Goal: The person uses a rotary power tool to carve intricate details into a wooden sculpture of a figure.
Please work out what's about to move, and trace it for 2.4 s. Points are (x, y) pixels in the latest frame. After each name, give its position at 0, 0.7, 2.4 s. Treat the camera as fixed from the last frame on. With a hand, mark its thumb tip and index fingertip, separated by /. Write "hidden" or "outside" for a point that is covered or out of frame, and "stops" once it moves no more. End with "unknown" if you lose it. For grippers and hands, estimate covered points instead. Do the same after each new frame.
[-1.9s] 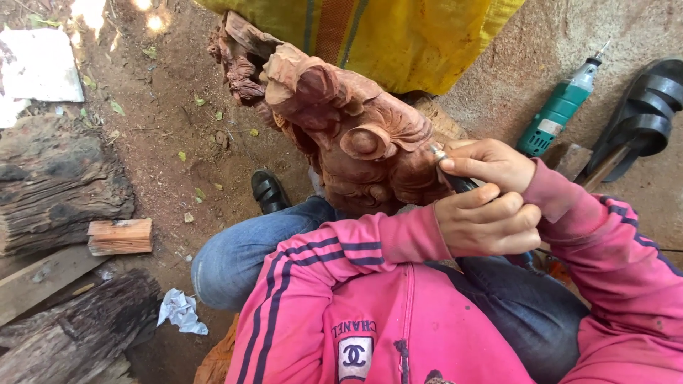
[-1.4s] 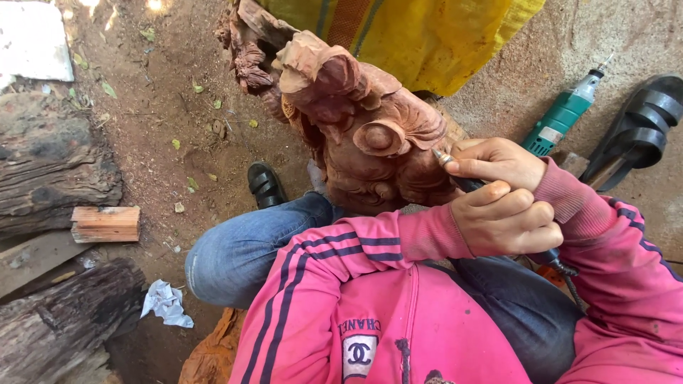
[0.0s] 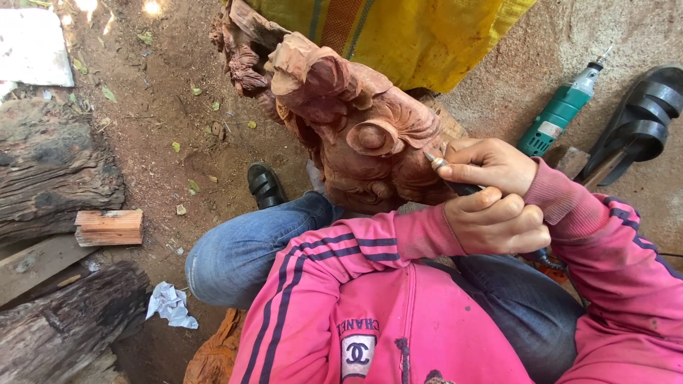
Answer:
black rotary carving handpiece: (470, 191) (447, 245) (569, 233)
left hand: (541, 223)/(529, 224) (491, 321)/(481, 314) (557, 267)/(568, 241)
right hand: (445, 171)/(460, 189) (440, 221)/(446, 238) (615, 225)/(593, 204)

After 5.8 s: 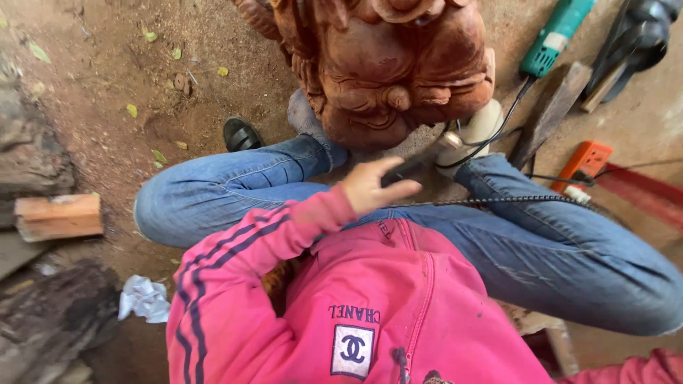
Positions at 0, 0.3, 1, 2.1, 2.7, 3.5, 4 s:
black rotary carving handpiece: (414, 163) (388, 132) (413, 125) (410, 119) (405, 122) (410, 121) (404, 124)
left hand: (421, 186)/(411, 176) (381, 149)/(374, 163) (403, 138)/(407, 140) (406, 134)/(402, 132) (401, 137)/(402, 133) (402, 137)/(407, 137) (394, 139)/(402, 140)

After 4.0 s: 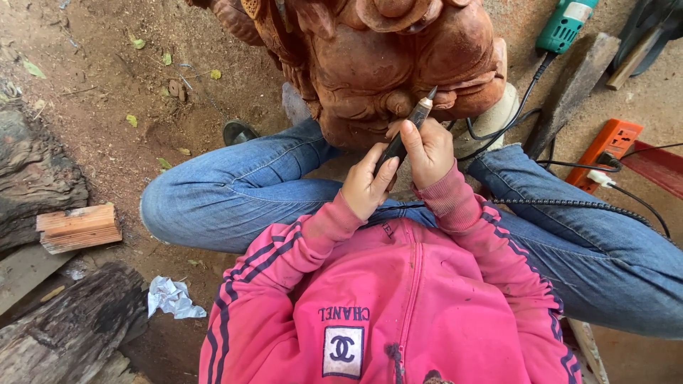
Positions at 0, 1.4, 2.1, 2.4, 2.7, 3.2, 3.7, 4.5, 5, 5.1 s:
black rotary carving handpiece: (401, 143) (410, 156) (421, 149) (430, 153) (429, 153) (426, 154) (425, 156) (411, 151) (404, 146) (402, 146)
left hand: (391, 159)/(400, 157) (404, 166)/(417, 164) (413, 168)/(422, 168) (426, 170)/(430, 168) (426, 170)/(429, 167) (423, 172)/(427, 171) (422, 171)/(427, 168) (399, 164)/(406, 164) (393, 160)/(399, 158) (390, 161)/(397, 155)
right hand: (409, 125)/(390, 135) (408, 127)/(395, 138) (427, 126)/(410, 150) (440, 125)/(420, 151) (441, 125)/(422, 152) (435, 127)/(418, 149) (437, 127)/(415, 144) (432, 117)/(399, 136) (426, 116)/(392, 135) (422, 117)/(390, 136)

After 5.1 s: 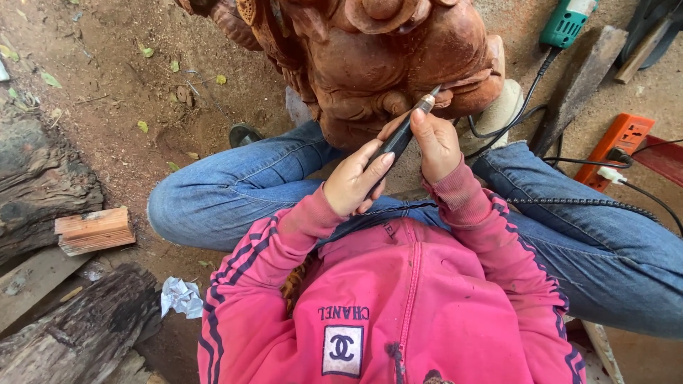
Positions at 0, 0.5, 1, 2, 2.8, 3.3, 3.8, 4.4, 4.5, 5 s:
black rotary carving handpiece: (397, 142) (392, 148) (401, 152) (414, 152) (429, 157) (440, 155) (451, 151) stops
left hand: (386, 157)/(394, 151) (382, 161)/(394, 151) (394, 165)/(407, 169) (408, 165)/(419, 170) (423, 165)/(435, 161) (436, 160)/(446, 156) (447, 156)/(453, 156) (451, 154)/(459, 153) stops
right hand: (414, 112)/(385, 132) (405, 115)/(383, 140) (408, 115)/(390, 140) (425, 114)/(403, 141) (438, 109)/(419, 140) (452, 104)/(425, 131) (470, 100)/(443, 138) (474, 98)/(447, 139) (468, 100)/(443, 141) (467, 99)/(445, 144)

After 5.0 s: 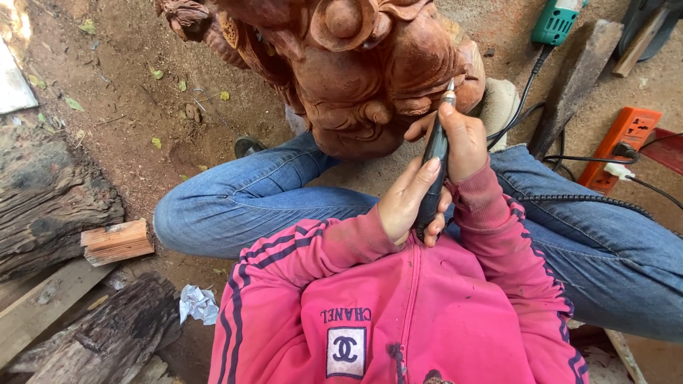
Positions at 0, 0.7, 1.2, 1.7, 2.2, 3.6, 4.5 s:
black rotary carving handpiece: (435, 158) (418, 167) (406, 163) (391, 165) (394, 162) (363, 139) (370, 142)
left hand: (430, 160)/(441, 157) (419, 171)/(428, 176) (401, 169)/(413, 172) (383, 177)/(398, 173) (387, 173)/(398, 175) (347, 154)/(359, 149) (358, 155)/(367, 148)
right hand: (446, 106)/(429, 150) (426, 115)/(402, 140) (418, 115)/(394, 135) (398, 122)/(382, 148) (404, 125)/(382, 137) (391, 118)/(378, 141) (397, 116)/(385, 146)

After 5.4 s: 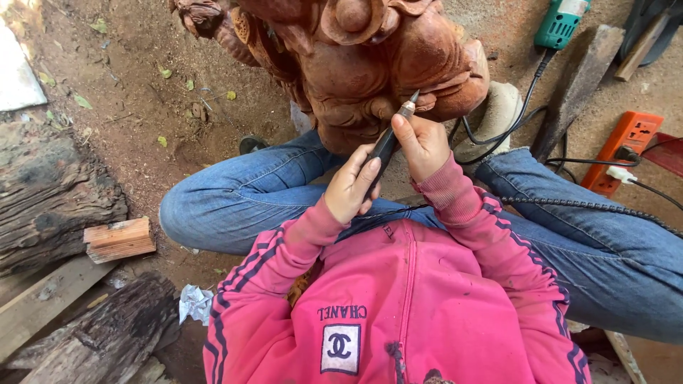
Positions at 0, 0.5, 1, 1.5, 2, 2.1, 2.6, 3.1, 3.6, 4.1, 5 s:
black rotary carving handpiece: (384, 148) (395, 154) (431, 170) (427, 173) (421, 180) (421, 179) (438, 162) (443, 158) stops
left hand: (373, 160)/(387, 150) (387, 165)/(400, 155) (427, 179)/(434, 175) (424, 186)/(430, 184) (425, 193)/(429, 186) (429, 197)/(429, 186) (450, 185)/(447, 162) (451, 178)/(454, 161) (463, 181)/(466, 165) (455, 181)/(459, 165) (453, 180)/(458, 163)
right hand: (396, 118)/(396, 148) (409, 116)/(394, 147) (440, 128)/(422, 153) (436, 131)/(420, 156) (422, 138)/(411, 162) (422, 139)/(411, 163) (438, 118)/(429, 140) (441, 111)/(432, 140) (451, 113)/(441, 138) (437, 116)/(431, 143) (443, 116)/(432, 142)

